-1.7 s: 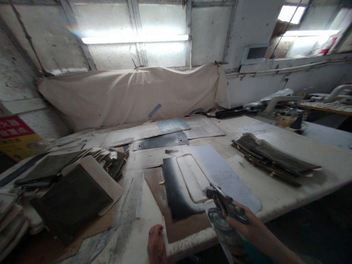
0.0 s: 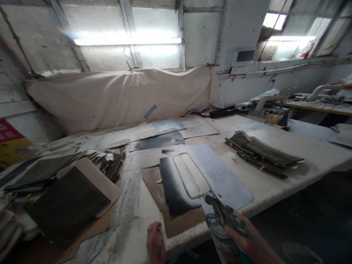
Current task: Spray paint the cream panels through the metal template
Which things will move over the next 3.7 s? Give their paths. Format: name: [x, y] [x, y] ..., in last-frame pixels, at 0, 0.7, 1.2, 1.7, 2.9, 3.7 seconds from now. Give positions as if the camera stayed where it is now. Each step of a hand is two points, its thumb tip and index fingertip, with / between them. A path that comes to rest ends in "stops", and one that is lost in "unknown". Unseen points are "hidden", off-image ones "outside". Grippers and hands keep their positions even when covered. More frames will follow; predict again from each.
spray gun with teal handle: [222, 220] [243, 228] [240, 246] [231, 260] outside [225, 261]
left hand: [156, 230]/[161, 226] [158, 236]/[162, 231] [156, 240]/[160, 234] [155, 244]/[159, 238] [149, 246]/[154, 239] [154, 239]/[158, 234]
right hand: [225, 225]/[224, 226] [243, 231]/[240, 229] [242, 253]/[237, 247] outside/[227, 257] outside outside/[220, 259]

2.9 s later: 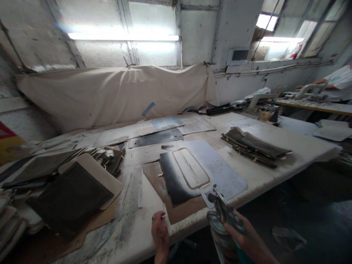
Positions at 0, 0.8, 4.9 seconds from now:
spray gun with teal handle: [223, 218] [229, 215] [181, 132]
right hand: [223, 221]/[222, 220] [228, 218]/[225, 215] [180, 130]/[181, 131]

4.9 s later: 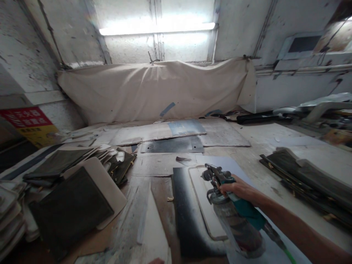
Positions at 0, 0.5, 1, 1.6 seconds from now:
spray gun with teal handle: [227, 197] [252, 217] [280, 242] outside
right hand: [223, 190]/[225, 193] [250, 214]/[250, 213] [283, 242]/[281, 241] outside

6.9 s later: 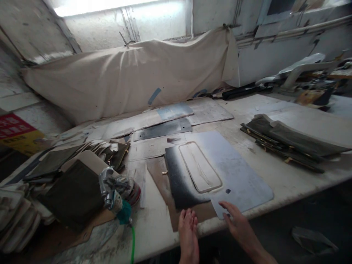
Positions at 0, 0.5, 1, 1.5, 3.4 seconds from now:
spray gun with teal handle: [118, 194] [118, 194] [118, 194] [118, 194] [110, 187]
left hand: [188, 214]/[185, 211] [212, 189]/[214, 192] [190, 179]/[193, 182] [169, 178]/[169, 180] unknown
right hand: [224, 213]/[218, 204] [252, 204]/[239, 197] [221, 194]/[214, 191] [198, 190]/[194, 187] [82, 191]/[86, 175]

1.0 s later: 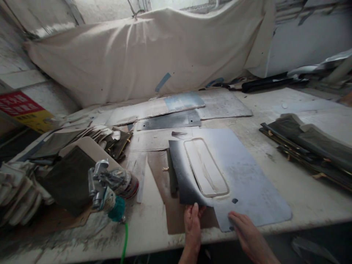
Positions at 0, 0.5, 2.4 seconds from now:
spray gun with teal handle: [110, 188] [110, 188] [101, 185]
left hand: [195, 203]/[198, 204] [167, 188]/[167, 190] unknown
right hand: [236, 227]/[226, 217] [202, 207]/[198, 201] [41, 207]/[51, 184]

